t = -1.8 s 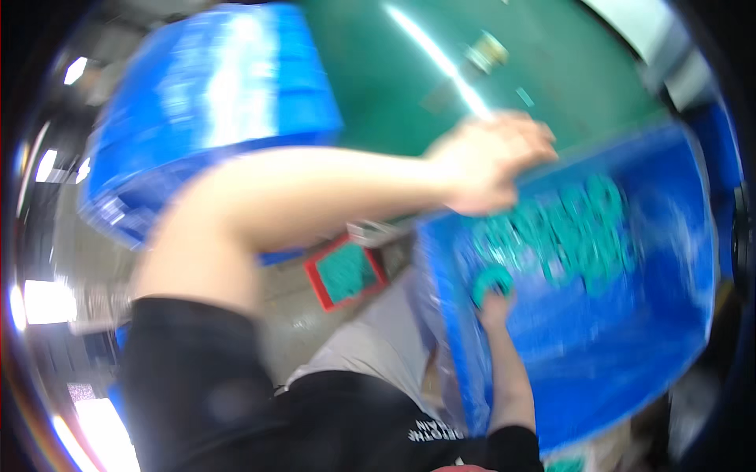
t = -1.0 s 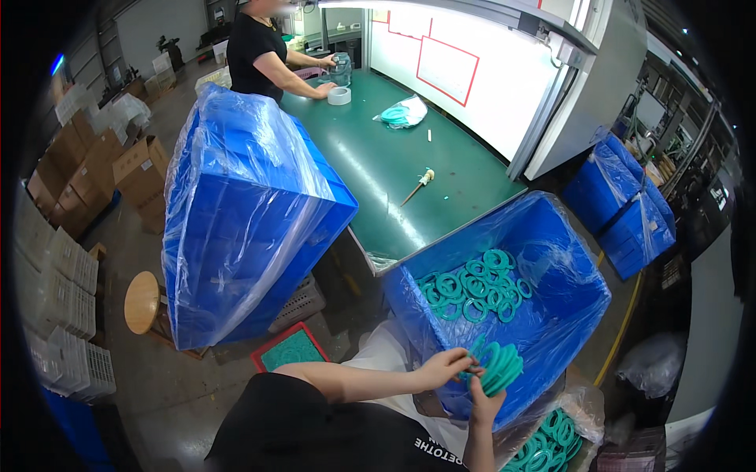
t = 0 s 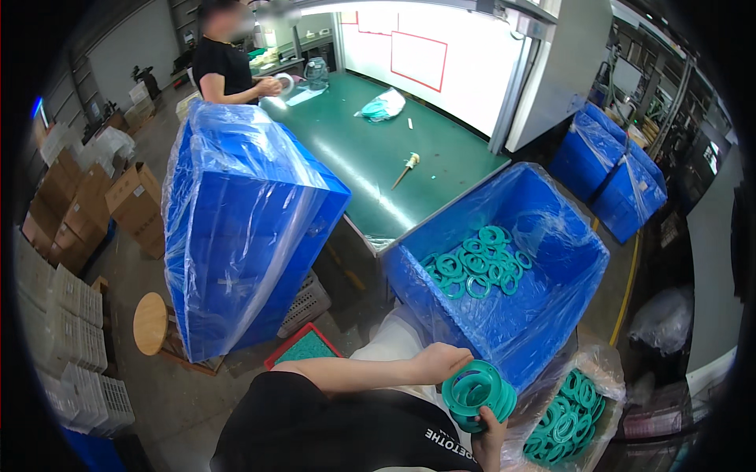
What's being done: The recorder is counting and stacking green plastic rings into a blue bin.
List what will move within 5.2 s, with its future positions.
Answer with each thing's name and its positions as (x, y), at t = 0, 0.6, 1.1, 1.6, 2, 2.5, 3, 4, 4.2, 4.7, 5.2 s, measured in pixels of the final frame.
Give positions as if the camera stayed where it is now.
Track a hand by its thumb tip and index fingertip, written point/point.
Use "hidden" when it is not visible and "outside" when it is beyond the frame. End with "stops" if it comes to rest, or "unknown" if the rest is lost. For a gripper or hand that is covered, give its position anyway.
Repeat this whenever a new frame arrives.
stack of green plastic rings: (480, 395) (492, 404) (531, 393) (495, 402) (493, 410) (503, 418) (539, 416) (537, 434) (507, 416) (534, 418) (511, 411)
green plastic ring: hidden hidden (473, 369) (465, 396) (467, 401) hidden hidden hidden hidden hidden hidden
left hand: (469, 361)/(465, 360) (476, 384)/(472, 397) (454, 363)/(456, 374) (469, 372)/(462, 389) (470, 377)/(465, 375) (476, 386)/(482, 393) (465, 382)/(466, 388) (475, 370)/(478, 378) (481, 402)/(483, 405) (474, 376)/(473, 389) (469, 390)/(458, 388)
right hand: (484, 408)/(490, 398) (464, 419)/(488, 406) (518, 400)/(525, 397) (482, 408)/(485, 405) (482, 415)/(487, 411) (482, 424)/(485, 423) (514, 418)/(521, 417) (552, 436)/(545, 433) (489, 420)/(494, 420) (520, 415)/(521, 413) (495, 410)/(500, 407)

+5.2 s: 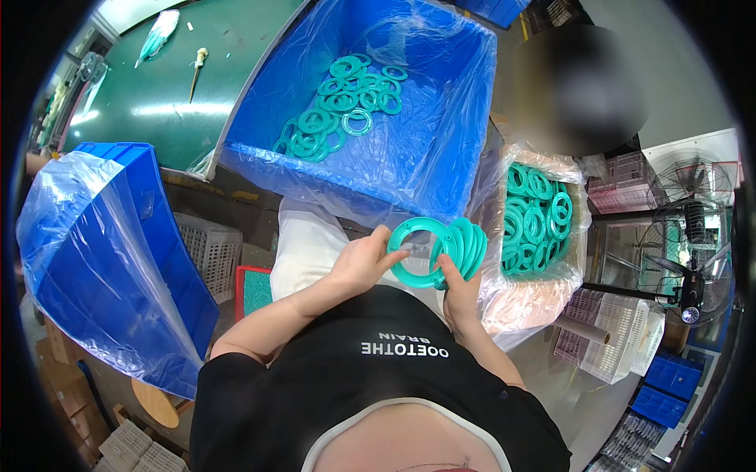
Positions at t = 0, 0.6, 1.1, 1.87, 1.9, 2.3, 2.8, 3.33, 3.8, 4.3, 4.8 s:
stack of green plastic rings: (461, 250) (486, 248) (430, 260) (450, 245) (449, 245) (461, 251) (478, 245) (502, 240) (455, 251) (494, 251) (432, 261)
left hand: (398, 248)/(385, 251) (397, 245)/(404, 253) (412, 252)/(408, 269) (403, 246)/(415, 247) (402, 247)/(413, 246) (397, 234)/(400, 241) (401, 242)/(407, 253) (393, 230)/(399, 251) (401, 239)/(385, 246) (398, 228)/(403, 238) (414, 244)/(409, 260)
right hand: (441, 257)/(446, 250) (495, 255)/(482, 252) (406, 300)/(420, 274) (439, 246)/(441, 241) (437, 249)/(440, 243) (430, 262)/(436, 253) (456, 262)/(457, 257) (459, 256)/(461, 250) (436, 258)/(438, 257) (521, 246)/(510, 240) (417, 295)/(430, 280)

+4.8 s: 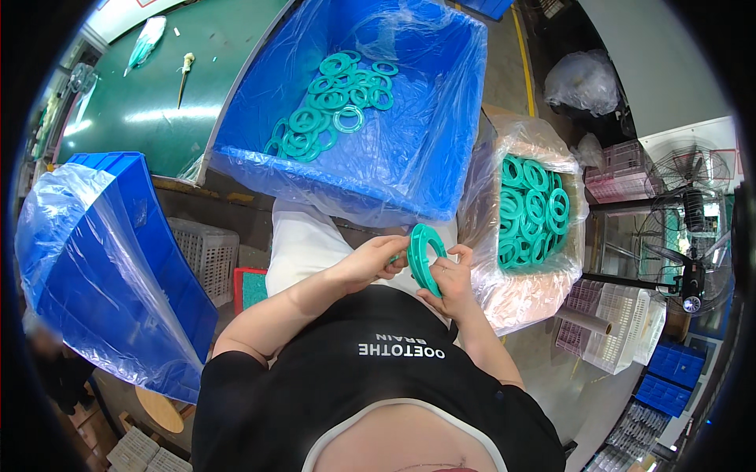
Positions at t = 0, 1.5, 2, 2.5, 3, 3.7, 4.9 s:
stack of green plastic rings: (426, 258) (423, 264) (502, 248) (429, 265) (422, 262) (421, 254) hidden
left hand: (407, 241)/(403, 258) (414, 265)/(412, 273) (396, 228)/(402, 231) (416, 245)/(419, 260) (395, 245)/(387, 239) (407, 251)/(407, 260) (213, 152)/(220, 147)
right hand: (412, 292)/(426, 277) (430, 267)/(428, 269) (516, 246)/(506, 246) (412, 303)/(428, 281) (417, 284)/(424, 279) (419, 274)/(419, 271) (402, 316)/(354, 313)

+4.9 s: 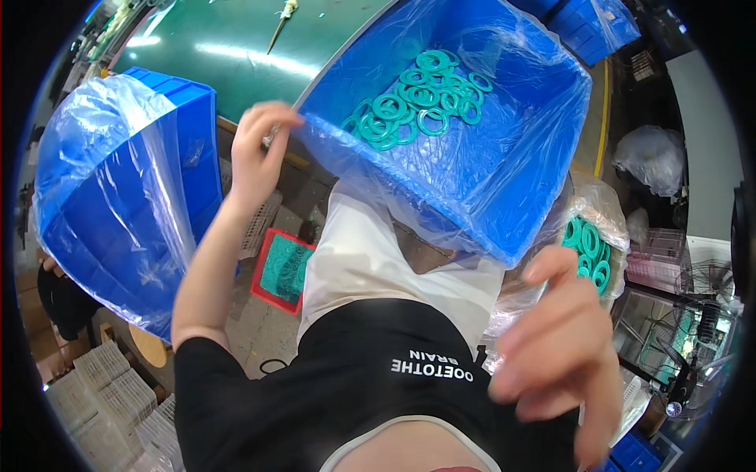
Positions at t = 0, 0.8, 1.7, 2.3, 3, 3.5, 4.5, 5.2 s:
stack of green plastic rings: hidden hidden (360, 118) (358, 146) (372, 130) (360, 141) (373, 116) (398, 167)
left hand: (284, 123)/(294, 121) outside/(357, 1) (353, 0)/(359, 2) outside/(358, 0) stops
right hand: (515, 402)/(506, 414) (332, 144)/(334, 146) (353, 132)/(360, 122) (351, 164)/(357, 151) (375, 128)/(376, 129) (361, 155)/(360, 149) (376, 126)/(376, 126) (400, 166)/(401, 166)

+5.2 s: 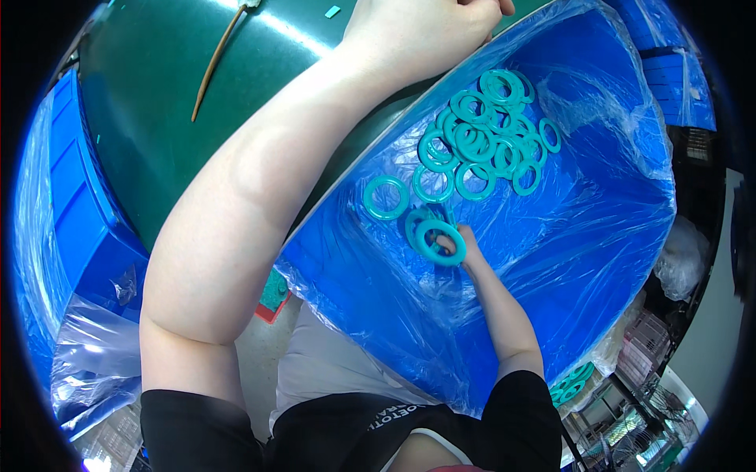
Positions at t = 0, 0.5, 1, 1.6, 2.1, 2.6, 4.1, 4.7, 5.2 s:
stack of green plastic rings: (435, 236) (417, 252) (411, 246) (437, 228) (452, 238) (468, 226) (440, 186) (387, 201) (467, 217)
right hand: (437, 237)/(439, 233) (428, 258)/(432, 258) (422, 246)/(427, 255) (426, 251)/(433, 237) (436, 256)/(446, 250) (451, 241)/(469, 232) (427, 211)/(435, 191) (390, 218)/(387, 210) (482, 219)/(471, 214)

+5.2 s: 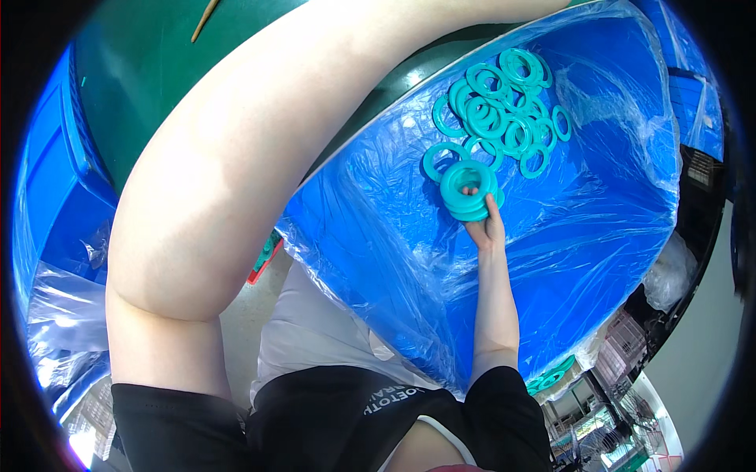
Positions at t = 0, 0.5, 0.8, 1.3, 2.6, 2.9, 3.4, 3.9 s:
stack of green plastic rings: (470, 190) (497, 201) (486, 182) (468, 186) (469, 435) (451, 437) (451, 427) (445, 433)
left hand: outside outside outside outside (418, 441)/(430, 429) (403, 429)/(409, 430) (418, 406)/(411, 400) (431, 429)/(428, 429)
right hand: (486, 195)/(474, 188) (504, 207)/(501, 196) (463, 204)/(476, 189) (437, 200)/(452, 185) (456, 432)/(474, 417) (438, 436)/(459, 419) (442, 437)/(456, 422) (408, 431)/(432, 429)

